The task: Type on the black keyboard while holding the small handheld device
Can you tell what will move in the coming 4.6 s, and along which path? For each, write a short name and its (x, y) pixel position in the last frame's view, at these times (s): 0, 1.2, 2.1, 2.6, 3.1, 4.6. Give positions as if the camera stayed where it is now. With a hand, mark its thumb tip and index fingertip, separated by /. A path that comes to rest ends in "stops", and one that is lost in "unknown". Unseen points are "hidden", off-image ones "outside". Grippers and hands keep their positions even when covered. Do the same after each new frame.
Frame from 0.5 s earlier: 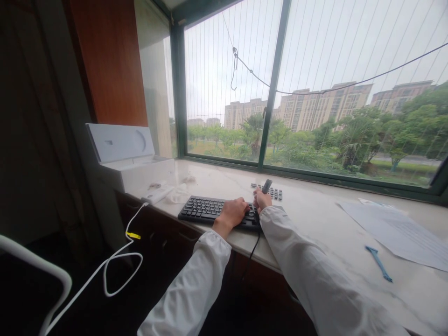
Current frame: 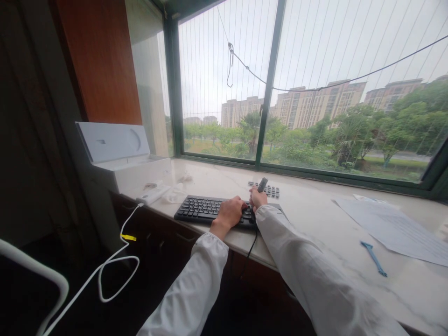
small dark handheld tool: (262, 186) (248, 188) (248, 186) (248, 188) hidden (260, 182)
left hand: (246, 206)/(245, 208) (245, 207)/(244, 205) (245, 208)/(244, 207) (244, 208)/(244, 207) (248, 208)/(244, 206) (245, 202)/(244, 196)
right hand: (252, 183)/(251, 190) (240, 188)/(242, 197) stops

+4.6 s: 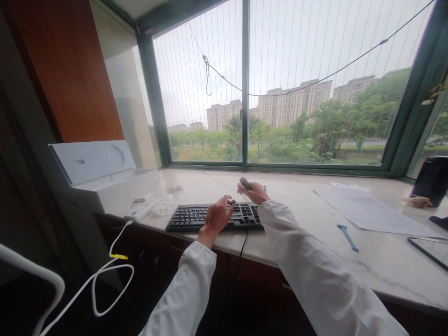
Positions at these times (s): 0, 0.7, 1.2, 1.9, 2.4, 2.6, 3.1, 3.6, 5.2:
small dark handheld tool: (246, 184) (266, 195) (265, 196) (264, 194) (263, 195) (264, 194) (269, 190) (252, 180) hidden
small black keycap: (232, 202) (234, 188) (238, 186) hidden hidden hidden hidden hidden hidden
left hand: (234, 205)/(233, 199) (237, 191)/(236, 189) (238, 187)/(237, 186) (240, 187)/(239, 188) (240, 187)/(239, 188) (238, 184)/(238, 186) (239, 194)/(238, 196) (239, 211)/(237, 215) (237, 211)/(235, 214)
right hand: (238, 186)/(239, 194) (267, 195)/(265, 196) (265, 194)/(268, 199) (267, 191)/(269, 198) (267, 191)/(269, 198) (267, 191)/(269, 197) (270, 191)/(272, 196) (244, 181)/(248, 190) unknown

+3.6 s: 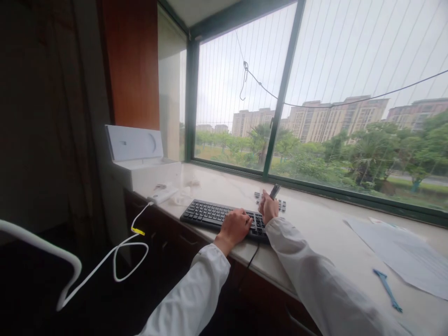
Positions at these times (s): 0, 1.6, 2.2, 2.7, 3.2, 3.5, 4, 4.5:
small dark handheld tool: (274, 192) hidden (266, 197) (263, 197) (249, 203) (251, 203) (259, 198) (262, 198)

